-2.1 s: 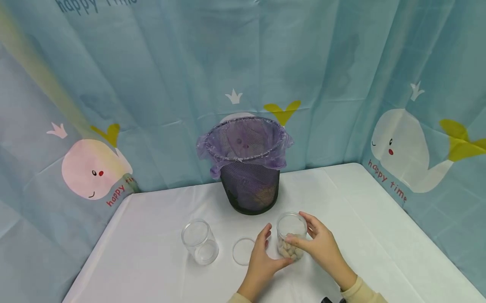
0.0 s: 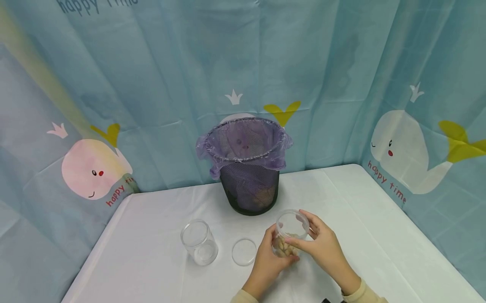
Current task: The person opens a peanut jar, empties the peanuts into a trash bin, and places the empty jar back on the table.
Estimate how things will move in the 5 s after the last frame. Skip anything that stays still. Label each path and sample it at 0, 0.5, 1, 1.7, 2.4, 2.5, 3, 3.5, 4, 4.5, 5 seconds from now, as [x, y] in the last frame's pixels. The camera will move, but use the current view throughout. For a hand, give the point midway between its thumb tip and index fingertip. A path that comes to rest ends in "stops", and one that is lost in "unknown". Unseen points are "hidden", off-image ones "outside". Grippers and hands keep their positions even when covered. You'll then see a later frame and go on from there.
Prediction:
clear plastic jar with peanuts: [289, 236] [286, 231] [279, 228] [269, 226] [267, 226] [267, 226] [265, 227] [262, 226] stops
clear round plastic lid: [292, 224] [292, 220] [287, 218] [280, 216] [278, 217] stops
left hand: [287, 241] [282, 237] [272, 233] [258, 231] [257, 232] [257, 232] [255, 233] [250, 231] stops
right hand: [290, 224] [289, 222] [284, 220] [273, 216] [271, 217] [271, 217] [268, 217] [268, 214] stops

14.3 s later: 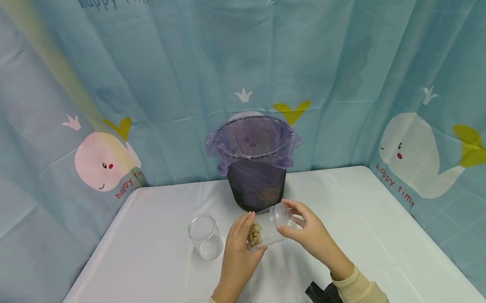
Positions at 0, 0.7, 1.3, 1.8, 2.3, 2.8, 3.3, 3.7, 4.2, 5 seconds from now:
clear plastic jar with peanuts: [267, 226] [254, 219] [250, 218] [250, 217] [249, 218] [251, 218] [251, 219] [251, 218] [248, 216] [237, 190]
clear round plastic lid: [285, 218] [294, 219] [287, 229] [285, 234] [284, 239] [283, 240] [281, 241] [281, 242] [283, 245] [283, 246]
left hand: [256, 233] [243, 226] [239, 224] [240, 224] [240, 225] [241, 225] [241, 225] [242, 224] [238, 222] [225, 196]
right hand: [276, 214] [281, 217] [277, 228] [274, 234] [274, 239] [275, 241] [274, 242] [273, 244] [276, 237] [299, 174]

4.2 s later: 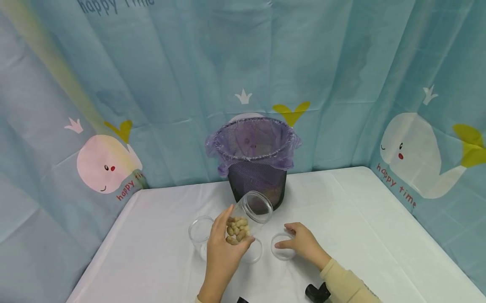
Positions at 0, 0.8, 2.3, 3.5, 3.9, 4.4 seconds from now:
clear plastic jar with peanuts: [248, 217] [237, 192] [227, 120] [238, 123] [228, 95] [246, 110]
left hand: [238, 224] [225, 197] [213, 123] [224, 124] [215, 100] [232, 113]
right hand: [277, 238] [299, 175] [291, 120] [284, 129] stops

